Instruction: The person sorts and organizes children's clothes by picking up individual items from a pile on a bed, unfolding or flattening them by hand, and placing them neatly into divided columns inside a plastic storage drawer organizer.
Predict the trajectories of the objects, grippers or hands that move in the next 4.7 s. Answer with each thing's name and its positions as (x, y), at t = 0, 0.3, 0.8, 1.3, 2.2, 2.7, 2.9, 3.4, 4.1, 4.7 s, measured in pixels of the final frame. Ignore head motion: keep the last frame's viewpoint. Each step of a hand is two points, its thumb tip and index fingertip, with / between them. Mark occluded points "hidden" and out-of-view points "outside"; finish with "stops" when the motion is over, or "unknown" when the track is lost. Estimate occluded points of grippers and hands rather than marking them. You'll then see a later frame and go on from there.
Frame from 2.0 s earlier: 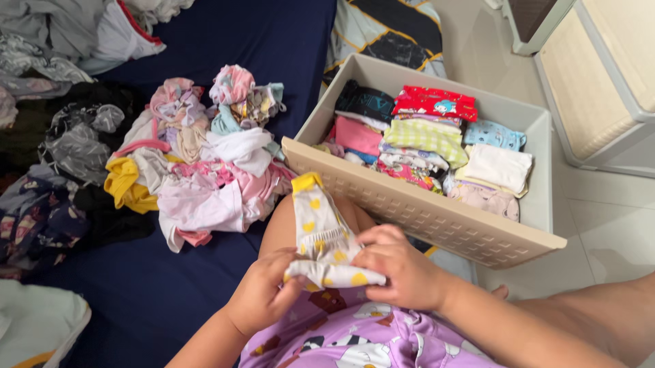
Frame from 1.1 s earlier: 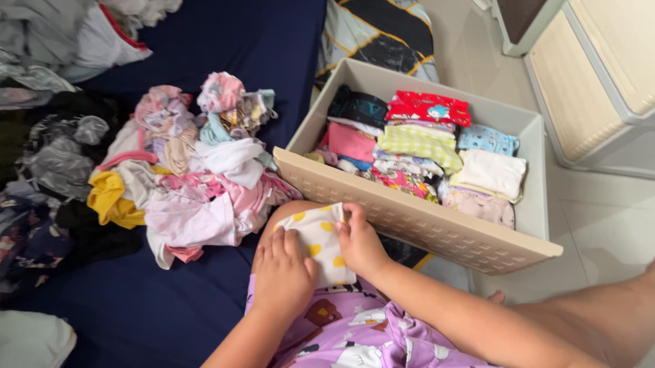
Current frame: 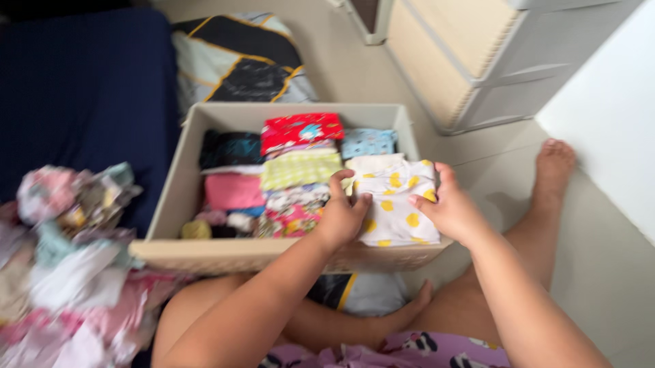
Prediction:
white baby pants with yellow dots: (397, 202) (388, 214) (378, 222) (374, 225) (384, 214) stops
light blue printed baby pants: (59, 243) (59, 243) (59, 243) (59, 243) (59, 243) (64, 243) (113, 194) (233, 247) (305, 289) (322, 258)
white garment: (74, 278) (74, 278) (74, 278) (74, 278) (101, 272) (69, 314) (45, 347) stops
left hand: (366, 194)/(347, 173) (370, 210)/(360, 187) (373, 231)/(363, 202) (367, 224)/(351, 224) (88, 289)/(79, 293) (25, 326)/outside (52, 274)/outside (162, 258)/(199, 250) (278, 285)/(311, 278) (312, 273)/(307, 259)
right hand: (412, 199)/(434, 168) (410, 211)/(400, 173) (405, 233)/(388, 204) (404, 235)/(381, 202) (112, 270)/(99, 253) (45, 258)/(36, 247) (61, 197)/(33, 178) (269, 181)/(285, 137) (319, 339)/(330, 317) (340, 272)/(341, 247)

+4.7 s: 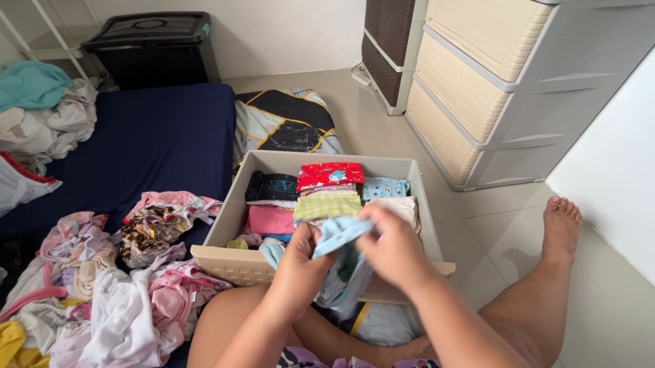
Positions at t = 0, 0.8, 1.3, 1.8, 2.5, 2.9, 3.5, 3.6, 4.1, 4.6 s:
light blue printed baby pants: (341, 256) (357, 225) (349, 220) (359, 257) (338, 263) (351, 251) (369, 248) (367, 252) (352, 299) (379, 230)
left hand: (333, 247)/(331, 237) (412, 283)/(410, 269) (366, 252)/(362, 238) (338, 228)/(333, 228) (291, 214)/(308, 223) (311, 253)/(302, 225) (344, 248)/(355, 264) (325, 237)/(341, 240) (326, 241)/(319, 219) (408, 294)/(421, 273)
right hand: (353, 244)/(354, 227) (311, 224)/(309, 208) (312, 253)/(306, 239) (330, 273)/(321, 262) (396, 223)/(403, 206) (378, 202)/(368, 199) (406, 208)/(366, 214) (409, 210)/(375, 212) (351, 279)/(335, 267) (330, 210)/(328, 197)

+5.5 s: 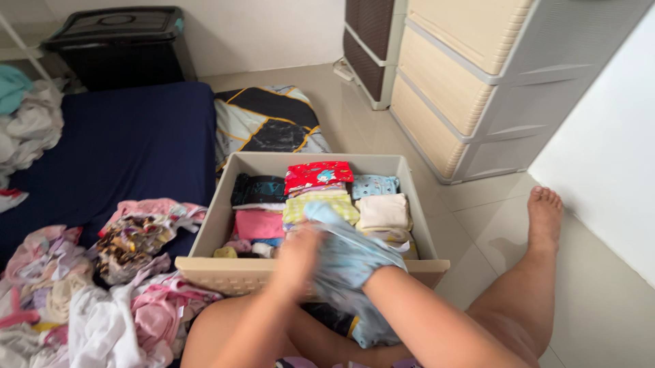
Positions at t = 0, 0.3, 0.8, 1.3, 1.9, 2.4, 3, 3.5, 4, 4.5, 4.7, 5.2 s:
light blue printed baby pants: (350, 261) (313, 257) (304, 265) (344, 256) (330, 242) (307, 210) (314, 196) (332, 214) (278, 223) (111, 141) (138, 230) (241, 355)
left hand: (318, 234)/(319, 242) (215, 212)/(238, 210) (304, 250)/(311, 248) (312, 273)/(306, 261) (290, 241)/(265, 208) (263, 183)/(248, 159) (224, 172)/(219, 145) (316, 143)/(297, 123) (247, 160)/(209, 130) (34, 85)/(31, 84) (82, 256)/(72, 257) outside
right hand: (348, 255)/(341, 243) (395, 249)/(389, 235) (408, 215)/(414, 193) (388, 224)/(383, 216) (393, 222)/(390, 230) (373, 172)/(364, 164) (416, 111)/(426, 95) (318, 118)/(328, 103) (286, 131)/(265, 108) (155, 98)/(139, 71) (202, 234)/(185, 222) (326, 359)/(316, 364)

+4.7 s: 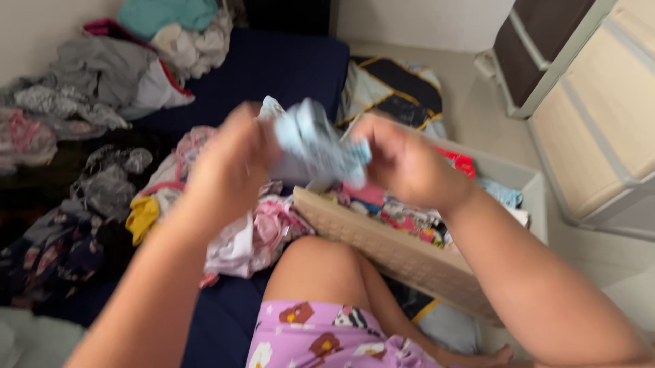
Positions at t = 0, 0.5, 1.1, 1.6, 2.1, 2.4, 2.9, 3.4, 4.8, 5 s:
light blue printed baby pants: (312, 148) (332, 292) (323, 287) (320, 283) (316, 282) (320, 287) (322, 289) (318, 279) (314, 277) (365, 256)
left hand: (265, 153)/(262, 150) outside/(346, 367) (294, 257)/(291, 235) (317, 344)/(313, 290) (321, 316)/(300, 283) (324, 336)/(314, 287) (296, 350)/(306, 303) (302, 301)/(319, 293) (308, 285)/(297, 265) (346, 270)/(335, 241)
right hand: (357, 173)/(352, 156) (408, 336)/(396, 335) (336, 278)/(330, 257) (357, 290)/(353, 260) (347, 278)/(331, 252) (348, 288)/(330, 254) (378, 278)/(350, 259) (356, 281)/(339, 271) (329, 288)/(332, 285) (378, 261)/(368, 236)

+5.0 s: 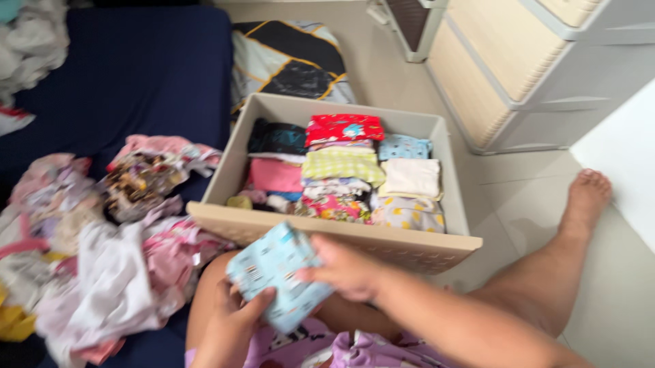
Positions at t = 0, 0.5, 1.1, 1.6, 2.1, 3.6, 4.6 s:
light blue printed baby pants: (279, 276) (423, 175) (415, 205) (411, 219) (405, 211) (426, 216) (426, 216)
leopard print garment: hidden hidden hidden hidden hidden (162, 179) (187, 219)
left hand: (268, 292)/(252, 259) (395, 165)/(383, 166) (417, 178)/(418, 180) (416, 201)/(418, 189) (402, 220)/(394, 196) (162, 160)/(136, 138) (51, 45)/(58, 30)
right hand: (297, 274)/(285, 244) (448, 172)/(424, 159) (450, 188)/(455, 146) (432, 227)/(424, 216) (416, 222)/(426, 220) (229, 186)/(230, 182) (227, 218)/(216, 187)

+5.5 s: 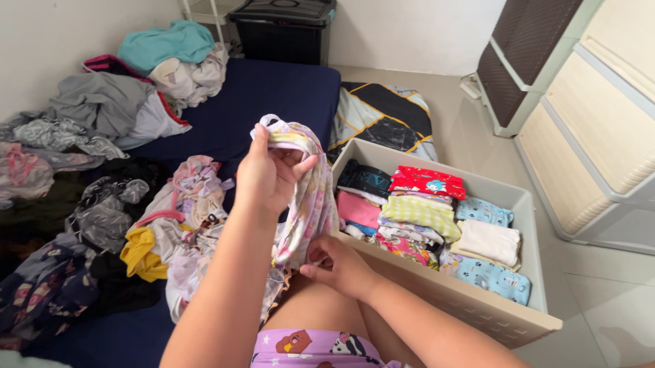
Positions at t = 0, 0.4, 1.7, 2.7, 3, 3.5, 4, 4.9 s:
purple floral top with white straps: (305, 189) (347, 187) (405, 273) (456, 302) (441, 310) (425, 306) (416, 296) (458, 289)
leopard print garment: (268, 281) (238, 263) stops
left hand: (260, 127)/(286, 132) (313, 133)/(335, 134) (406, 248)/(417, 253) (419, 305)/(405, 251) (406, 255)/(434, 265) (397, 310)/(405, 282) (420, 271)/(434, 264) (390, 259)/(392, 237)
right hand: (303, 274)/(310, 253) (345, 242)/(336, 233) (428, 252)/(423, 255) (532, 263)/(501, 255) (481, 262)/(478, 245) (571, 238)/(562, 241) (453, 303)/(433, 286) (555, 233)/(548, 230)

